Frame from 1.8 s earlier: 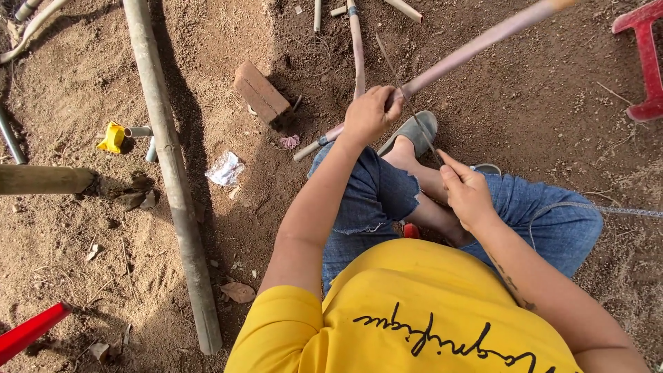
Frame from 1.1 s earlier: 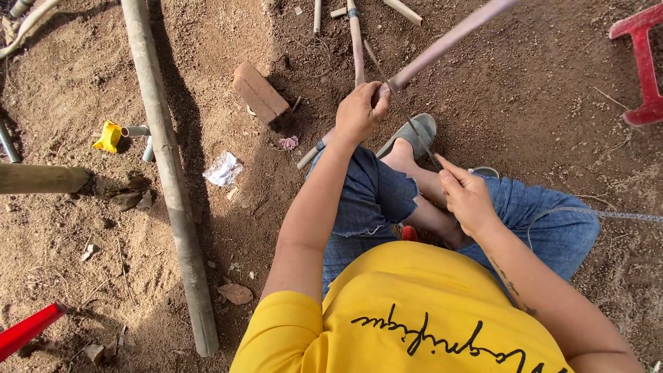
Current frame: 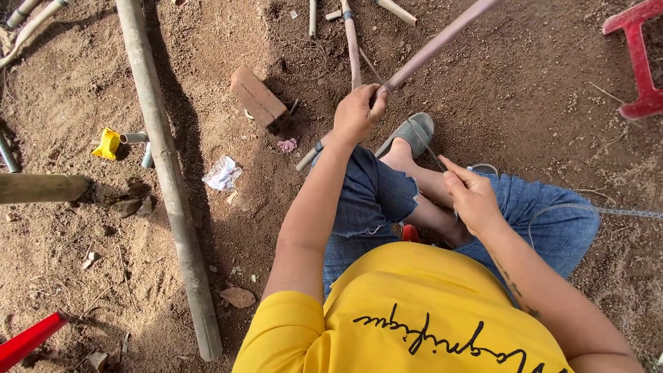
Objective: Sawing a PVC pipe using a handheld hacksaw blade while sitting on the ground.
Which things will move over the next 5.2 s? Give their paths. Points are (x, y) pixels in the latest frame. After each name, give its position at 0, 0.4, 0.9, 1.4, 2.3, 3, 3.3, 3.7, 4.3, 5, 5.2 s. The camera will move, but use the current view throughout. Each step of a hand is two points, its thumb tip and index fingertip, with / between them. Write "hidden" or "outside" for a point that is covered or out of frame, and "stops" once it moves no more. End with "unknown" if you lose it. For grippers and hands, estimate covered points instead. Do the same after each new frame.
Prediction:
pinkish PVC pipe with orange end: (410, 66) (401, 64) (410, 67) (410, 64) (411, 63) (420, 68) (400, 61) (406, 67) (402, 57) (439, 74) (407, 53)
right hand: (447, 172)/(443, 155) (449, 182)/(444, 164) (452, 176)/(447, 160) (447, 173)/(443, 156) (451, 179)/(444, 161) (452, 173)/(445, 154) (449, 172)/(442, 153) (442, 168)/(436, 150) (441, 175)/(436, 156) (438, 162)/(433, 145) (444, 173)/(438, 155)

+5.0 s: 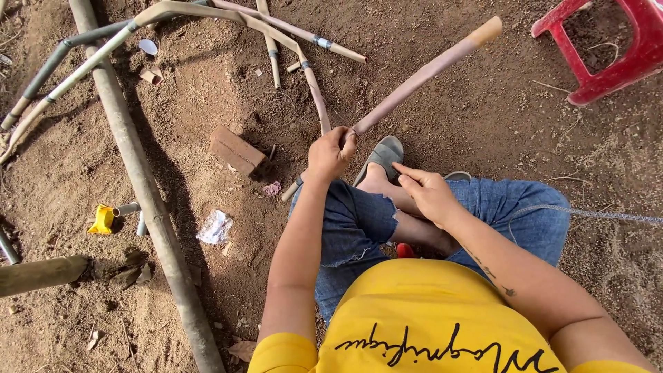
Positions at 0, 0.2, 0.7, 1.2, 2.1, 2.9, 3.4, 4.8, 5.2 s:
pinkish PVC pipe with orange end: (387, 105) (356, 93) (366, 87) (366, 89) (373, 99) (377, 97) (378, 97) (362, 83) (369, 85)
hacksaw blade: (369, 151) (368, 155) (370, 151) (365, 148) (369, 151) (364, 141) (364, 141) (350, 123) (351, 122)
left hand: (353, 137)/(349, 134) (335, 127)/(335, 127) (341, 126)/(339, 125) (341, 130)/(339, 128) (339, 130)/(343, 132) (340, 126)/(348, 131) (342, 128)/(345, 130) (328, 112)/(329, 114) (331, 111)/(333, 115)
right hand: (402, 180)/(395, 166) (410, 189)/(401, 174) (408, 182)/(402, 168) (406, 182)/(399, 168) (413, 191)/(405, 176) (402, 183)/(395, 167) (404, 184)/(396, 169) (386, 162)/(377, 150) (386, 161)/(377, 148)

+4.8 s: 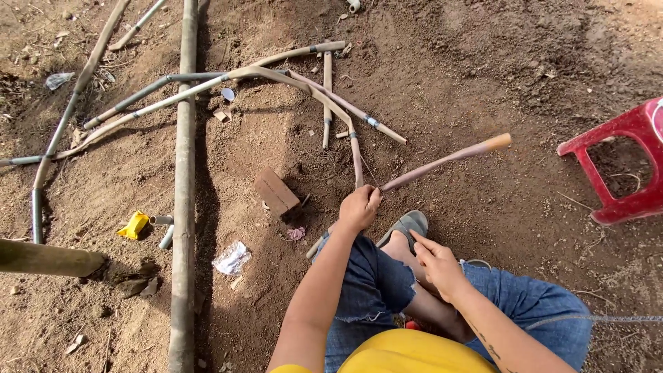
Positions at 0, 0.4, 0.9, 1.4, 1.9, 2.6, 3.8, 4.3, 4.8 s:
right hand: (419, 247)/(411, 235) (419, 246)/(411, 232) (418, 243)/(412, 230) (416, 242)/(410, 228) (419, 242)/(413, 229) (427, 258)/(418, 242) (425, 249)/(418, 234) stops

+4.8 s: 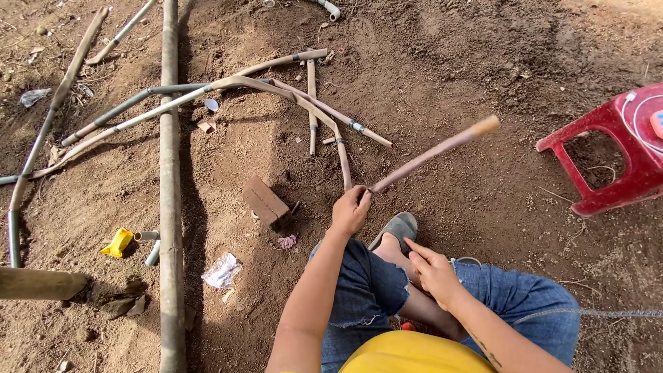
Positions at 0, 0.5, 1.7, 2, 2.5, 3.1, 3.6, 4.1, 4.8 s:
pinkish PVC pipe with orange end: (399, 173) (393, 176) (409, 181) (403, 188) (406, 188) (405, 188) (395, 190) (398, 196) (399, 207)
left hand: (368, 195)/(368, 193) (364, 197)/(363, 194) (381, 215)/(375, 199) (371, 199)/(370, 193) (375, 214)/(375, 210) (378, 215)/(376, 213) (376, 218)/(375, 218) stops
right hand: (413, 255)/(404, 240) (410, 257)/(403, 244) (426, 266)/(420, 250) (432, 272)/(424, 255) (430, 274)/(422, 257) (428, 272)/(421, 257) (431, 276)/(424, 261) (427, 270)/(420, 256) (425, 272)/(411, 245)

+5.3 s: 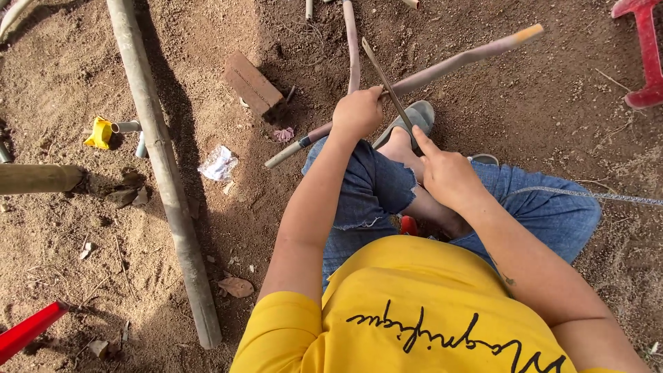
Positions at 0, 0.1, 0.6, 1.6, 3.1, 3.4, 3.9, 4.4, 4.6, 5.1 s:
pinkish PVC pipe with orange end: (408, 84) (400, 79) (390, 84) (389, 73) (390, 53) (391, 57) (390, 56) (388, 66) stops
hacksaw blade: (395, 98) (397, 106) (391, 113) (396, 110) (392, 94) (390, 83) (390, 82) (387, 82) stops
left hand: (377, 99)/(376, 104) (376, 99)/(375, 105) (371, 102)/(367, 108) (370, 97)/(369, 101) (368, 75)/(363, 84) (372, 76)/(366, 84) (373, 76)/(367, 84) (368, 83)/(365, 89) stops
right hand: (432, 161)/(417, 128) (436, 172)/(421, 139) (428, 178)/(415, 143) (437, 176)/(421, 142) (430, 164)/(421, 127) (430, 152)/(420, 116) (429, 148)/(417, 114) (429, 146)/(416, 112) (426, 153)/(413, 118) (426, 155)/(414, 120)

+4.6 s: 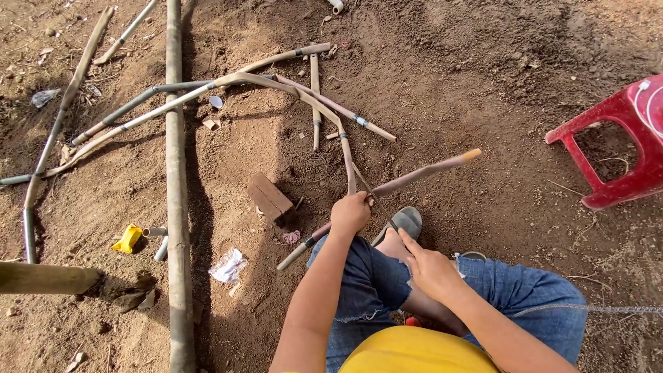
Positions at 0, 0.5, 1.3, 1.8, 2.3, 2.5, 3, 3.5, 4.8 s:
hacksaw blade: (380, 204) (381, 205) (383, 202) (381, 202) (381, 202) (381, 208) (383, 207) (385, 217) (383, 202)

